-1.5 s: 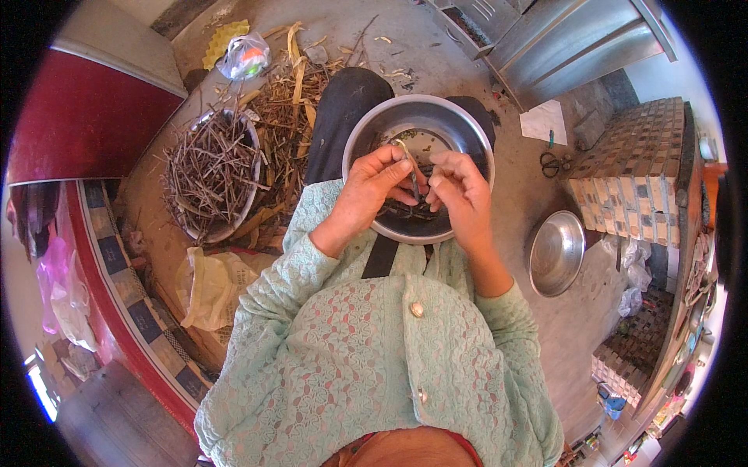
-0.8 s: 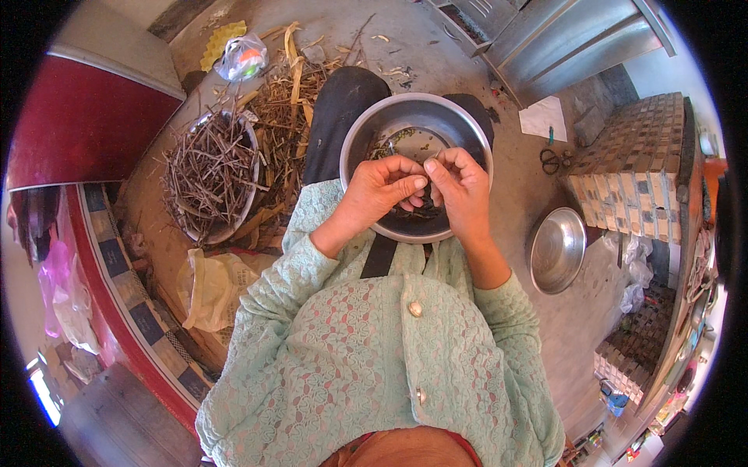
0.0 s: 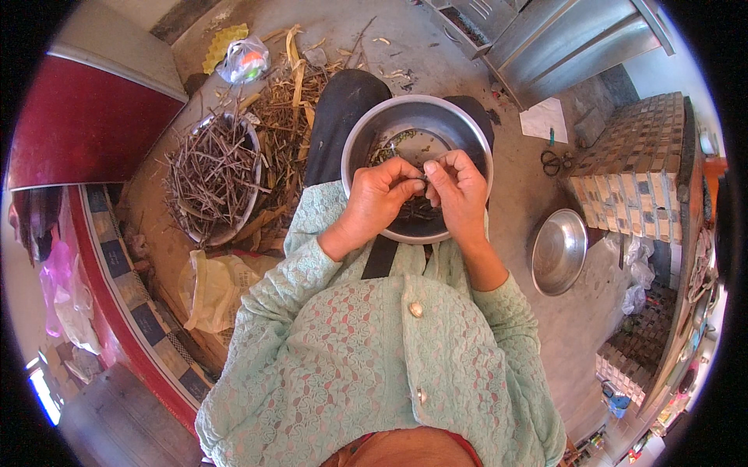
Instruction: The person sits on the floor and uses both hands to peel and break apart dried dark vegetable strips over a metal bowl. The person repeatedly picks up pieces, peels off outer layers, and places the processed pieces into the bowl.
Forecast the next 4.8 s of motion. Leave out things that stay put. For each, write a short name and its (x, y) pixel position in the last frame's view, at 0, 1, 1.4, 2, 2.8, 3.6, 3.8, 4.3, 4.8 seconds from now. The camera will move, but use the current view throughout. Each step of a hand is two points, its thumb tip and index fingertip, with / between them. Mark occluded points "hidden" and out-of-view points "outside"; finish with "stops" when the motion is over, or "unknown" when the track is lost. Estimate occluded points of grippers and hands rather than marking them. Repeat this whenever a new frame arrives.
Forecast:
left hand: (418, 183)/(416, 183) (416, 179)/(414, 182) (419, 182)/(419, 183) (418, 181)/(411, 177) (410, 172)/(410, 166) (407, 167)/(406, 157) (408, 171)/(407, 157) (410, 176)/(408, 157) (392, 160)/(398, 154)
right hand: (430, 166)/(435, 171) (430, 165)/(437, 167) (431, 166)/(436, 166) (431, 167)/(439, 167) (448, 161)/(452, 161) (437, 175)/(441, 167) (416, 184)/(429, 175) (420, 187)/(424, 181) (422, 184)/(432, 183)

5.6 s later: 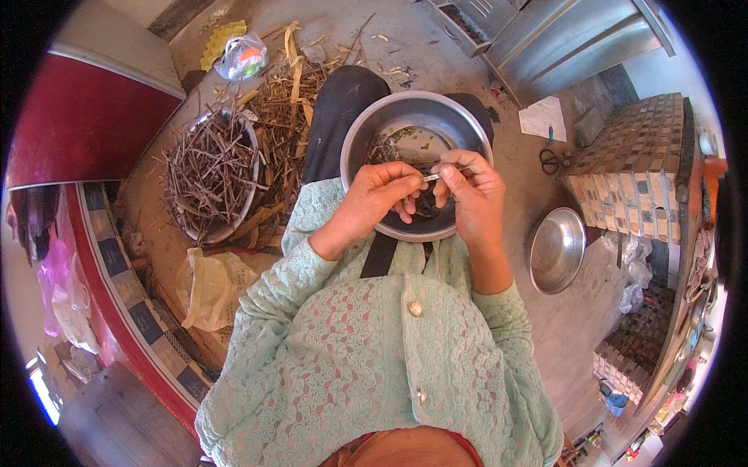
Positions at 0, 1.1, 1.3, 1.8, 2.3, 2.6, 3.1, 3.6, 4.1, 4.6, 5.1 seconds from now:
dried dark bean pod: (434, 176) (319, 120) (263, 134) hidden hidden hidden hidden hidden hidden hidden hidden
dried dark bean pod: hidden hidden hidden (417, 177) (449, 160) (451, 158) (452, 156) (448, 152) (464, 150) (448, 158) (456, 142)
left hand: (417, 178)/(425, 186) (286, 138)/(298, 142) (247, 152)/(254, 152) (295, 190)/(297, 184) (355, 252)/(359, 240) (332, 225)/(333, 223) (323, 256)/(325, 249) (341, 183)/(338, 181) (380, 160)/(382, 157) (415, 187)/(417, 177) (342, 154)/(341, 156)
right hand: (448, 167)/(446, 154) (415, 197)/(409, 174) (401, 215)/(392, 196) (416, 182)/(413, 170) (449, 164)/(447, 150) (456, 159)/(451, 150) (454, 158)/(452, 149) (452, 159)/(448, 146) (462, 156)/(466, 164) (448, 161)/(454, 170) (449, 147)/(448, 143)

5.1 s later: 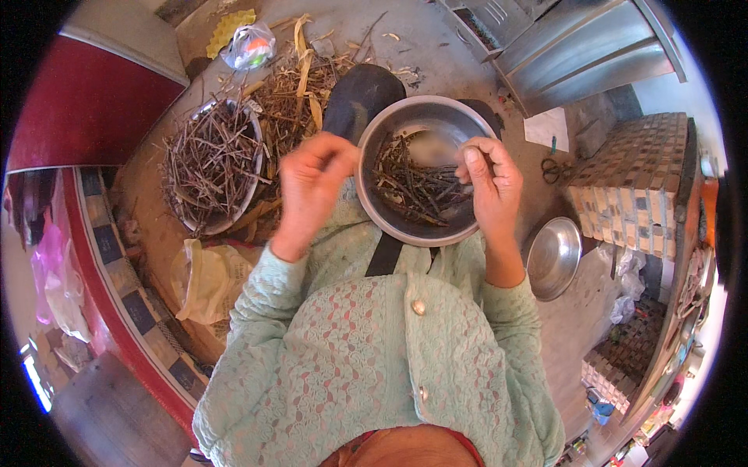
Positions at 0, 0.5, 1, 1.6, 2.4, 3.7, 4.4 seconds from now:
dried dark bean pod: hidden hidden (438, 177) (433, 193) (428, 179) (450, 183) (429, 180)
left hand: (355, 155)/(354, 157) (362, 161)/(366, 150) (426, 198)/(425, 174) (426, 199)/(427, 184) (428, 184)/(425, 174) (431, 189)/(437, 189) (427, 184)/(425, 186)
right hand: (463, 156)/(462, 151) (424, 188)/(426, 179) (442, 180)/(440, 182) (447, 185)/(436, 196) (437, 174)/(436, 186) (462, 174)/(448, 184) (434, 181)/(437, 187)

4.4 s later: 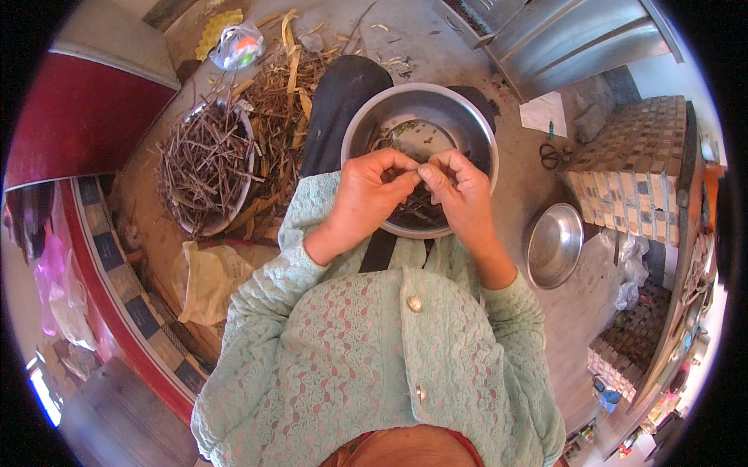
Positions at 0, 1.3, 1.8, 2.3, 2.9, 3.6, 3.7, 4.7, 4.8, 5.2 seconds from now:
dried dark bean pod: (420, 170) (419, 178) (439, 176) (432, 176) (425, 174) (425, 178) (429, 179) (304, 137) hidden hidden
left hand: (417, 175)/(415, 176) (408, 177)/(402, 183) (407, 173)/(418, 181) (428, 182)/(428, 179) (417, 177)/(420, 180) (415, 184)/(414, 186) (418, 189)/(417, 191) (298, 150)/(307, 138) (291, 158)/(297, 142) (289, 157)/(293, 148)
right hand: (424, 171)/(428, 177) (430, 169)/(423, 181) (453, 169)/(440, 175) (445, 176)/(440, 171) (431, 182)/(434, 171) (428, 178)/(435, 167) (430, 178)/(434, 168) (441, 179)/(436, 151) (440, 179)/(435, 152) (444, 177)/(442, 161)

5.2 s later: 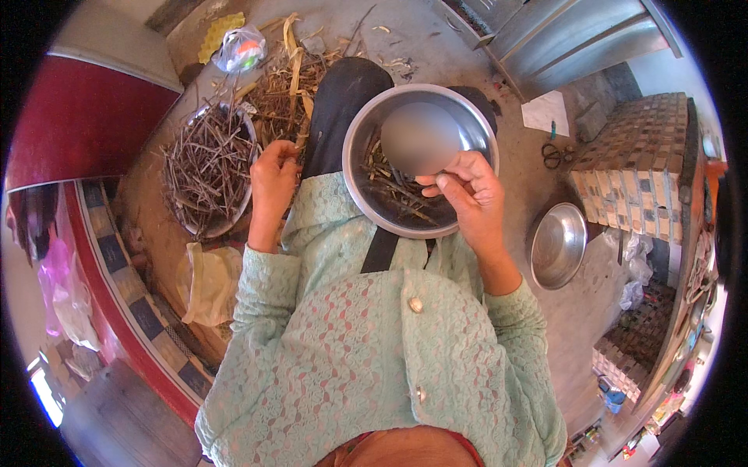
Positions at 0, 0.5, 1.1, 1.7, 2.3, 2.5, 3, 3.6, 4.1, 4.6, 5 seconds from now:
bunch of dried dark bean pods: (403, 191) (403, 191) (410, 147) (410, 144) (412, 136) stops
dried dark bean pod: hidden hidden hidden hidden (410, 163) (408, 165) (406, 152) (413, 158) (418, 172) (422, 192) (423, 192)
left hand: (291, 159)/(295, 150) (294, 156)/(296, 151) (354, 164)/(343, 146) (344, 163)/(337, 149) (393, 174)/(395, 158) (396, 174)/(395, 160) (408, 156)/(409, 158) (414, 168)/(411, 171) (422, 180)/(412, 177) (422, 180)/(419, 184) (426, 180)/(421, 183)
right hand: (444, 176)/(442, 161) (422, 187)/(423, 164) (427, 158)/(428, 134) (441, 142)/(437, 130) (429, 166)/(428, 151) (426, 170)/(424, 158) (414, 177)/(419, 165) (423, 170)/(427, 154) (423, 173)/(430, 164) (424, 175)/(433, 176) (423, 170)/(430, 175)

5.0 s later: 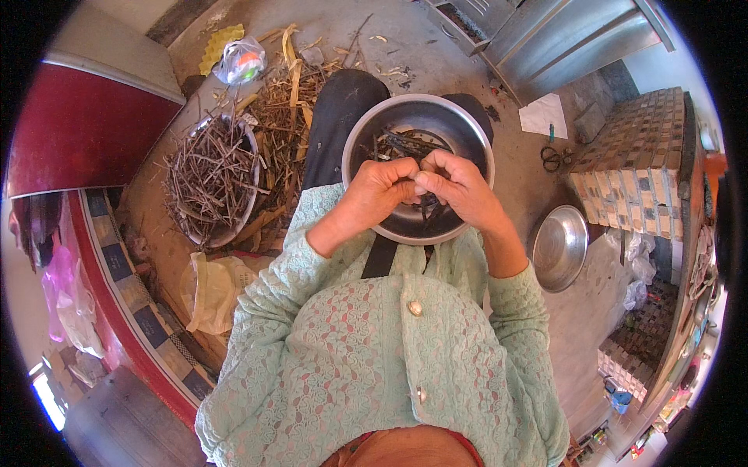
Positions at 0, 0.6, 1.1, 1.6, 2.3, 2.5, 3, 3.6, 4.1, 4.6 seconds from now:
dried dark bean pod: (421, 198) (413, 198) (417, 193) (414, 190) (413, 192) (413, 192) (411, 193) (412, 178) (400, 169) (398, 169)
left hand: (423, 187)/(418, 190) (419, 183)/(412, 182) (415, 179)/(407, 183) (417, 179)/(409, 177) (417, 177)/(416, 178) (417, 177)/(416, 177) (418, 174)/(421, 172) (405, 164)/(403, 162) (398, 151)/(402, 148) (390, 144)/(400, 143)
right hand: (419, 177)/(427, 182) (420, 173)/(427, 169) (421, 173)/(421, 170) (421, 169)/(425, 170) (420, 167)/(425, 172) (418, 168)/(425, 172) (419, 167)/(427, 168) (421, 166)/(429, 166) (433, 162)/(440, 161) (452, 164)/(452, 157)

